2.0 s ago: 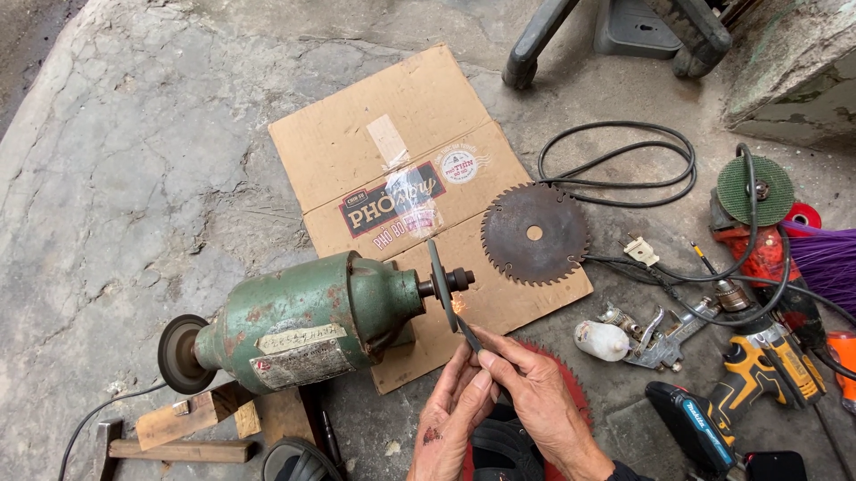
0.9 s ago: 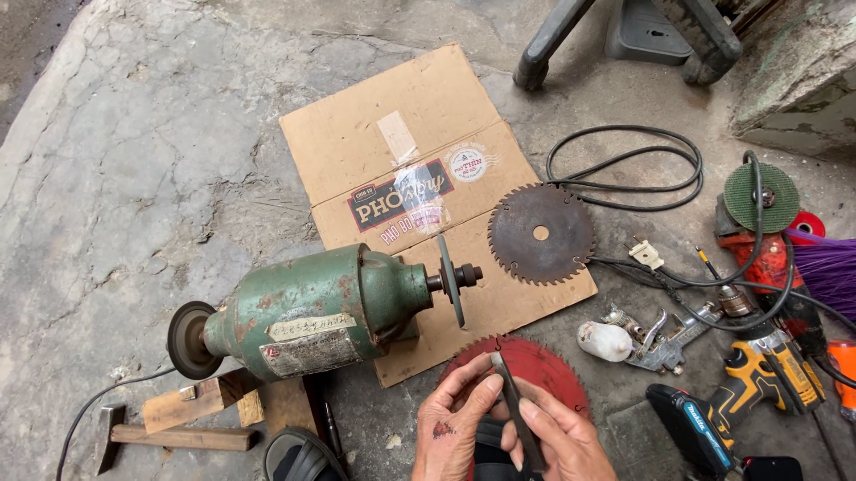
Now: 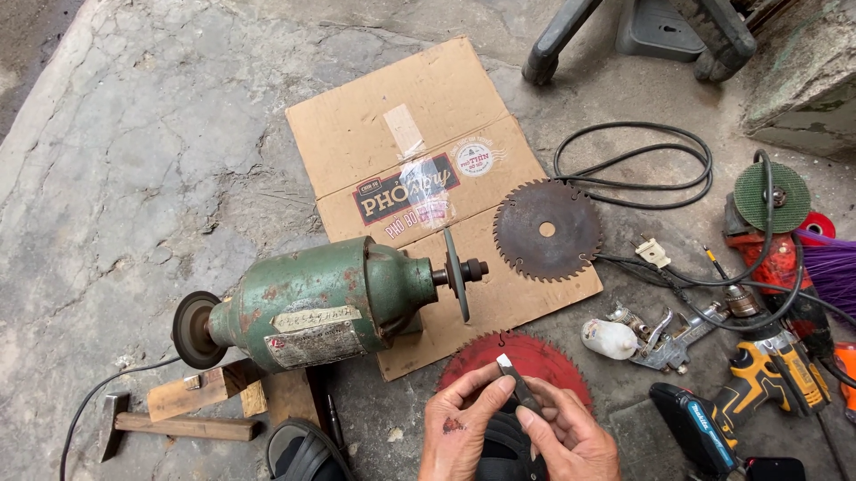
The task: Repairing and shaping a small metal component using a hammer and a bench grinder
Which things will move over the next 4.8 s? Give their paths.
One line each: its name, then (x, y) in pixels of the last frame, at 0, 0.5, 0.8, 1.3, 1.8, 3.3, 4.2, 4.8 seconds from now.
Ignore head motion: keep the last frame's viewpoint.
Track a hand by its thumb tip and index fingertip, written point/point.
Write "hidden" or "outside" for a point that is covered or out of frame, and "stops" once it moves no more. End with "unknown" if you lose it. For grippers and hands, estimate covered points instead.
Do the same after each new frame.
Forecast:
small flat dark metal bar: (527, 401) (519, 402) (488, 342) (481, 340) (481, 339) (487, 344) (521, 396) (512, 439)
left hand: (510, 383)/(510, 364) (498, 376)/(498, 355) (491, 373)/(484, 345) (488, 374)/(477, 340) (485, 370)/(477, 339) (487, 373)/(483, 343) (489, 377)/(488, 355) (444, 427)/(452, 422)
right hand: (520, 416)/(526, 379) (525, 395)/(511, 369) (494, 355)/(490, 328) (485, 351)/(476, 322) (485, 352)/(475, 322) (494, 354)/(477, 327) (526, 396)/(511, 369) (592, 430)/(547, 418)

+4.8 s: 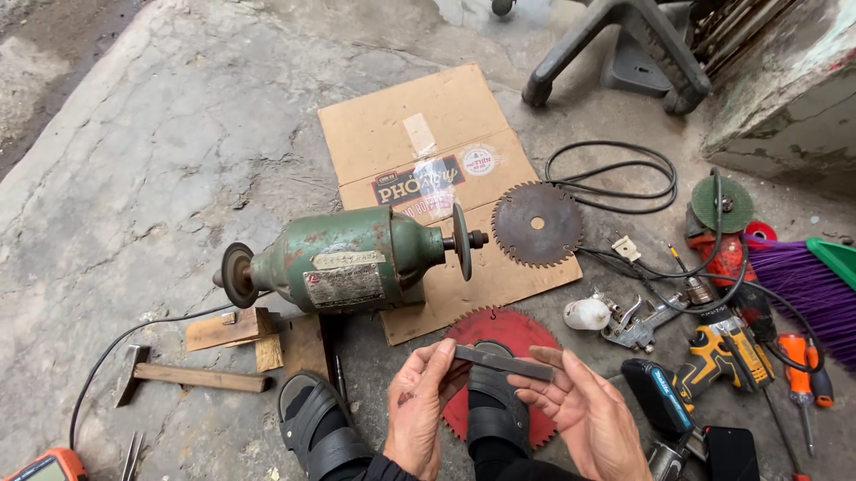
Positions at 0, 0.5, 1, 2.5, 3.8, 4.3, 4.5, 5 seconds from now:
small flat dark metal bar: (503, 362) (495, 381) (504, 371) (480, 297) (480, 296) (482, 294) (484, 297) (484, 302)
left hand: (448, 346)/(454, 347) (457, 389)/(471, 392) (484, 407)/(499, 408) (479, 318)/(467, 302) (486, 323)/(473, 298) stops
right hand: (567, 355)/(531, 353) (507, 390)/(503, 359) (495, 370)/(489, 339) (486, 298)/(474, 281) (477, 302)/(478, 281) (480, 301)/(480, 279) stops

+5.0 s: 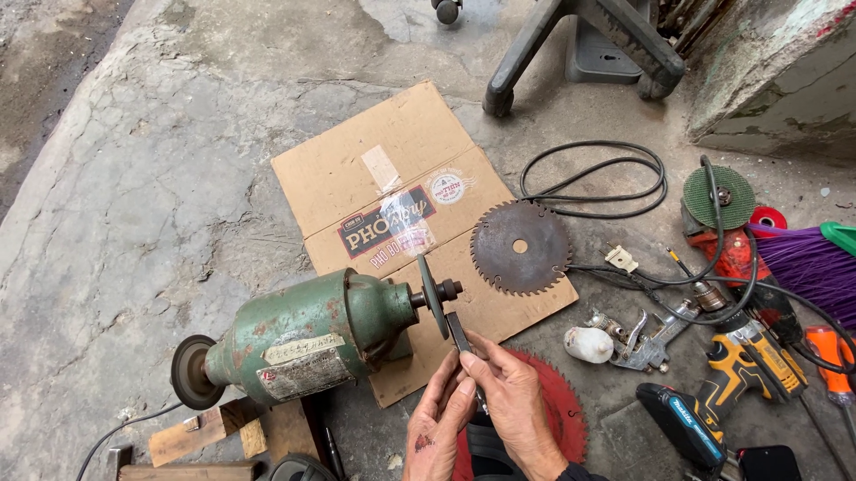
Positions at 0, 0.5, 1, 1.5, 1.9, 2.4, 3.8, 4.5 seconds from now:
small flat dark metal bar: (467, 358) (466, 357) (467, 359) (469, 363) (467, 365) (467, 365) (469, 364) (486, 364)
left hand: (469, 387)/(456, 352) (469, 388)/(457, 353) (468, 390)/(455, 356) (463, 387)/(455, 356) (453, 385)/(449, 363) (447, 386)/(447, 368) (446, 394)/(444, 374) (489, 359)/(479, 340)
right hand: (466, 359)/(462, 333) (466, 359)/(463, 334) (467, 359)/(463, 334) (471, 358)/(465, 336) (469, 359)/(461, 338) (470, 355)/(453, 338) (475, 353)/(454, 341) (489, 350)/(480, 359)

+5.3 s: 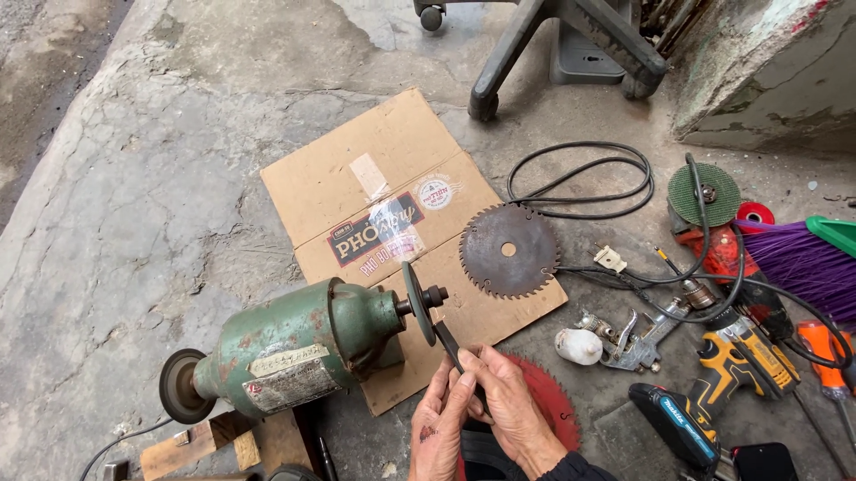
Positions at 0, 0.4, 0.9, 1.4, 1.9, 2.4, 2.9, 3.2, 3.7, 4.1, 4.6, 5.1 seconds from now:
small flat dark metal bar: (463, 366) (456, 358) (459, 361) (459, 363) (456, 354) (477, 390) outside outside (474, 475) (491, 469) (462, 362) (459, 364)
left hand: (467, 377)/(450, 354) (460, 373)/(448, 350) (451, 384)/(437, 362) (446, 392)/(433, 371) (444, 395)/(430, 374) (459, 413)/(447, 380) outside/(476, 470) outside (436, 475)/(437, 438) (439, 432)/(449, 411) (423, 405)/(414, 396) (406, 408)/(397, 404)
right hand: (460, 354)/(453, 361) (461, 356)/(454, 356) (460, 351)/(455, 356) (460, 354)/(450, 360) (454, 356)/(452, 349) (486, 404)/(479, 382) outside/(479, 448) outside/(462, 476) (480, 477)/(471, 457) (489, 455)/(471, 432) (462, 363)/(455, 334) (458, 362)/(451, 334)

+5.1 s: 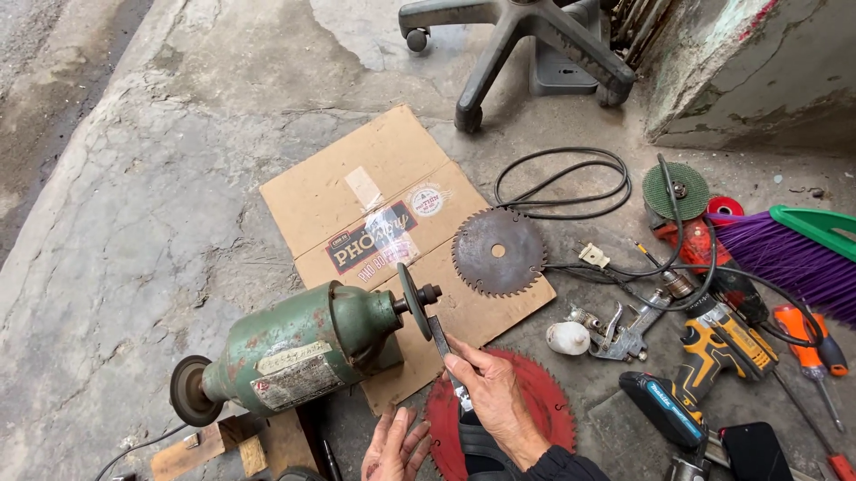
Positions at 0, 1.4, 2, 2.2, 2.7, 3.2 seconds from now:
small flat dark metal bar: (449, 362) (445, 360) (444, 344) (451, 350) (459, 391) (462, 363)
left hand: (401, 408)/(393, 406) (375, 429)/(375, 430) (371, 434)/(370, 434) (365, 433)/(358, 430) (363, 412)/(358, 399) (357, 425)/(379, 405)
right hand: (448, 360)/(440, 334) (445, 355)/(432, 336) (464, 362)/(442, 332) (458, 360)/(448, 330) (458, 389)/(455, 368) (498, 372)/(495, 391)

